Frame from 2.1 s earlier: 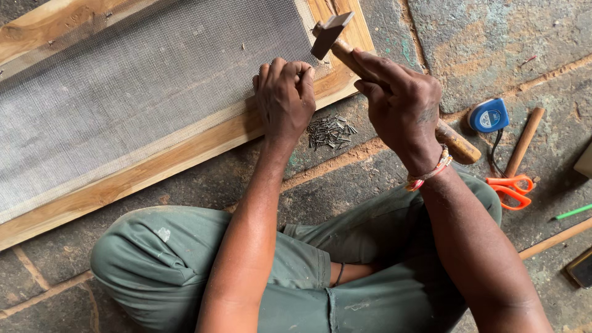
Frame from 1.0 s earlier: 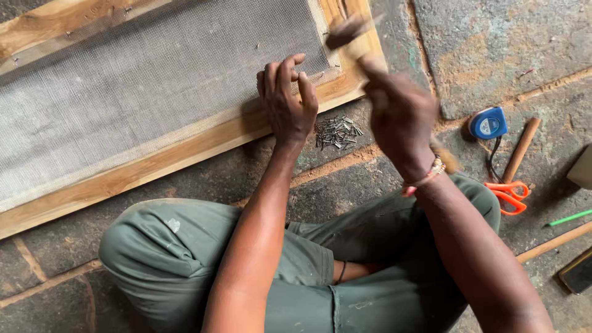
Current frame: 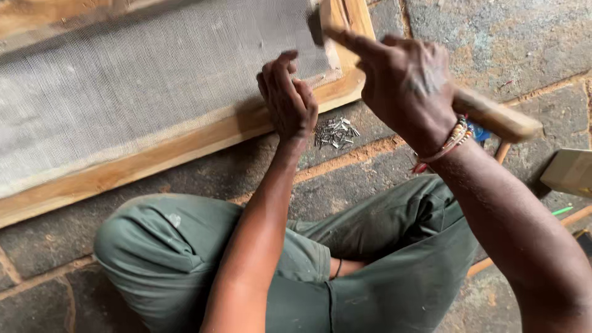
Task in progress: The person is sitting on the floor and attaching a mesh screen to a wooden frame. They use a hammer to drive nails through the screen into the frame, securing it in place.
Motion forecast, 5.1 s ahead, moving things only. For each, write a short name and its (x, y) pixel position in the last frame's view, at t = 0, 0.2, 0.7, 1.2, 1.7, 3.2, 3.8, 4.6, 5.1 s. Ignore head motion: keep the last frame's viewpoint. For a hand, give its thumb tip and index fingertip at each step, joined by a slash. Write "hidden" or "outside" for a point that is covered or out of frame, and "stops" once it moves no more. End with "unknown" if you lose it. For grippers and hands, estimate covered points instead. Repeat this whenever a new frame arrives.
hammer with wooden handle: (398, 69) (408, 88) (383, 108) (390, 110) (441, 63) (426, 65) (423, 66) (420, 68) (372, 104)
left hand: (296, 81)/(295, 56) (295, 83)/(289, 56) (291, 85)/(289, 56) (294, 86)/(289, 57) (357, 124)/(355, 122) (288, 80)/(281, 86) (289, 78)/(284, 87) (295, 79)/(287, 87) (286, 80)/(282, 88)
right hand: (362, 54)/(335, 30) (374, 78)/(340, 67) (368, 104)/(356, 85) (371, 103)/(360, 86) (427, 63)/(450, 36) (419, 67)/(431, 42) (416, 72)/(426, 47) (412, 71)/(423, 49) (354, 93)/(350, 76)

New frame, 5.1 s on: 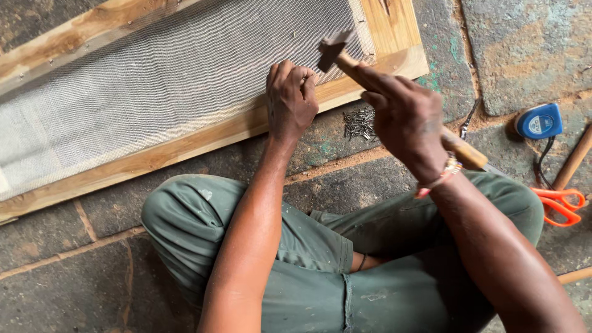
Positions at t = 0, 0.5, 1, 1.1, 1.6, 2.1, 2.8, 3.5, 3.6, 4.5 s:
hammer with wooden handle: (384, 97) (377, 100) (372, 80) (374, 98) (361, 76) (352, 69) (388, 91) (364, 100) (366, 99) (467, 76)
left hand: (310, 75)/(306, 82) (309, 76)/(308, 81) (281, 65)/(267, 44) (280, 64)/(264, 42) (277, 69)/(260, 46) (282, 68)/(263, 42) (281, 64)/(266, 39) (285, 68)/(266, 41) (282, 69)/(262, 42) (325, 77)/(328, 77)
right hand: (366, 86)/(360, 69) (358, 92)/(345, 72) (361, 82)/(358, 68) (353, 93)/(347, 75) (349, 93)/(334, 77) (344, 81)/(332, 73) (337, 70)/(311, 57) (354, 89)/(340, 80) (353, 92)/(339, 78) (470, 53)/(487, 27)

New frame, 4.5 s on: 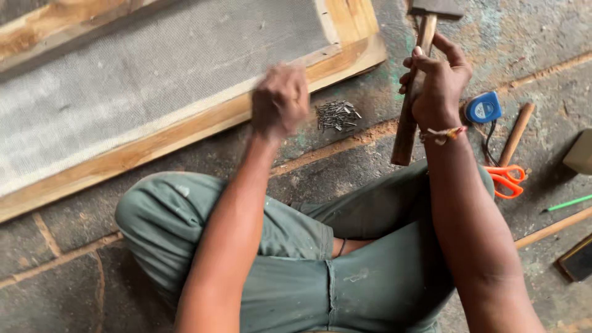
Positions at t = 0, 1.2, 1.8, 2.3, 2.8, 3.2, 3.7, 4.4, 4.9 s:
hammer with wooden handle: (418, 74) (420, 74) (351, 86) (341, 90) (324, 100) (325, 101) (324, 103) (306, 102) (301, 100)
small metal nail: hidden (234, 76) (243, 81) (243, 84) stops
left hand: (298, 76)/(299, 76) (233, 69)/(230, 64) (252, 81)/(248, 86) (246, 84)/(245, 87) (250, 77)/(246, 83) (245, 81)/(244, 86) (244, 82)/(245, 86) (243, 78)/(244, 78) (241, 78)/(246, 81)
right hand: (419, 54)/(430, 33) (409, 64)/(411, 67) (346, 99)/(346, 67) (335, 108)/(336, 75) (323, 119)/(323, 87) (323, 120)/(325, 87) (323, 121)/(322, 89) (310, 118)/(301, 87) (304, 114)/(294, 83)

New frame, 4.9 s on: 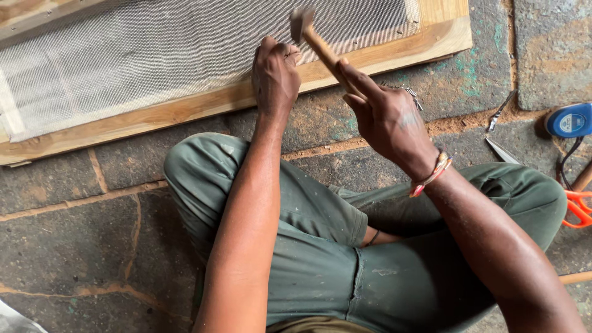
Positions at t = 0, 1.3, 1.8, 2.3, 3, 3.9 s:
hammer with wooden handle: (347, 79) (309, 72) (315, 82) (312, 84) (319, 66) (478, 61)
small metal nail: (292, 54) hidden hidden hidden (368, 31) (368, 31)
left hand: (286, 49)/(291, 52) (243, 25)/(208, 20) (241, 20)/(207, 15) (243, 23)/(210, 17) (243, 23)/(209, 17) (240, 10)/(198, 5)
right hand: (347, 94)/(342, 59) (319, 96)/(315, 62) (324, 105)/(317, 74) (324, 98)/(316, 66) (327, 101)/(317, 70) (458, 74)/(474, 64)

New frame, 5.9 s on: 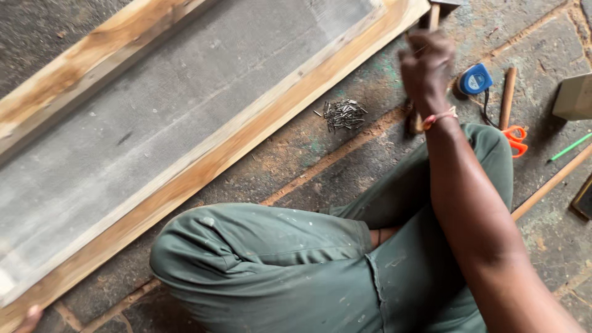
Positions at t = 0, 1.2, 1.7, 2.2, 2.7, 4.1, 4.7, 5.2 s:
hammer with wooden handle: (426, 56) (426, 56) (426, 56) (426, 56) (426, 56) (321, 103) (329, 99) (323, 90)
wooden frame with mesh screen: (176, 111) (155, 119) stops
small metal nail: hidden (362, 111) (308, 70) (278, 63) (274, 69) (262, 84) (264, 82) hidden
left hand: (39, 282)/(5, 292) (329, 119)/(338, 110) (288, 85)/(287, 90) (266, 71)/(263, 69) (273, 73)/(267, 81) (263, 82)/(262, 82) (265, 78)/(258, 78) (236, 80)/(217, 56)
right hand: (401, 49)/(402, 44) (346, 116)/(343, 123) (385, 50)/(382, 54) (393, 37)/(395, 42) (409, 49)/(423, 39) (344, 133)/(334, 101) (352, 126)/(341, 100) (339, 127)/(335, 102)

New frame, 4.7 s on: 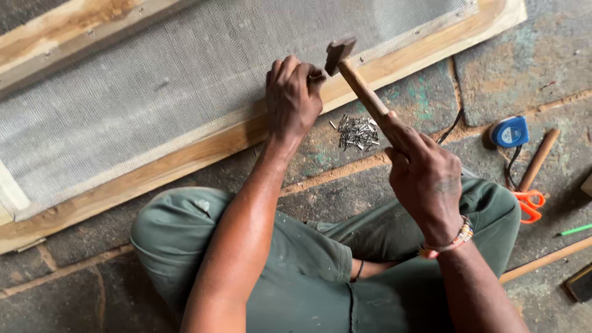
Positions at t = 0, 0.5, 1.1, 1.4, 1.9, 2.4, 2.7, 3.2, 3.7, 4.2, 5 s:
hammer with wooden handle: (379, 113) (378, 102) (377, 104) (376, 95) (390, 116) (363, 122) (367, 126) (404, 107) (439, 105) (443, 110) (436, 113)
small metal nail: (319, 76) hidden hidden hidden hidden hidden hidden hidden (349, 75) stops
left hand: (318, 70)/(311, 68) (289, 64)/(279, 35) (289, 67)/(278, 34) (290, 67)/(279, 33) (287, 67)/(277, 34) (285, 71)/(276, 36) (282, 70)/(275, 37) (324, 89)/(322, 80) (338, 115)/(329, 114) (298, 83)/(297, 83) (278, 85)/(285, 75)
right hand: (394, 147)/(392, 118) (381, 144)/(386, 119) (378, 150)/(378, 122) (383, 142)/(381, 107) (395, 141)/(375, 100) (380, 154)/(377, 128) (384, 156)/(379, 132) (405, 144)/(420, 116) (428, 138)/(456, 103) (432, 141)/(456, 108) (426, 143)/(450, 110)

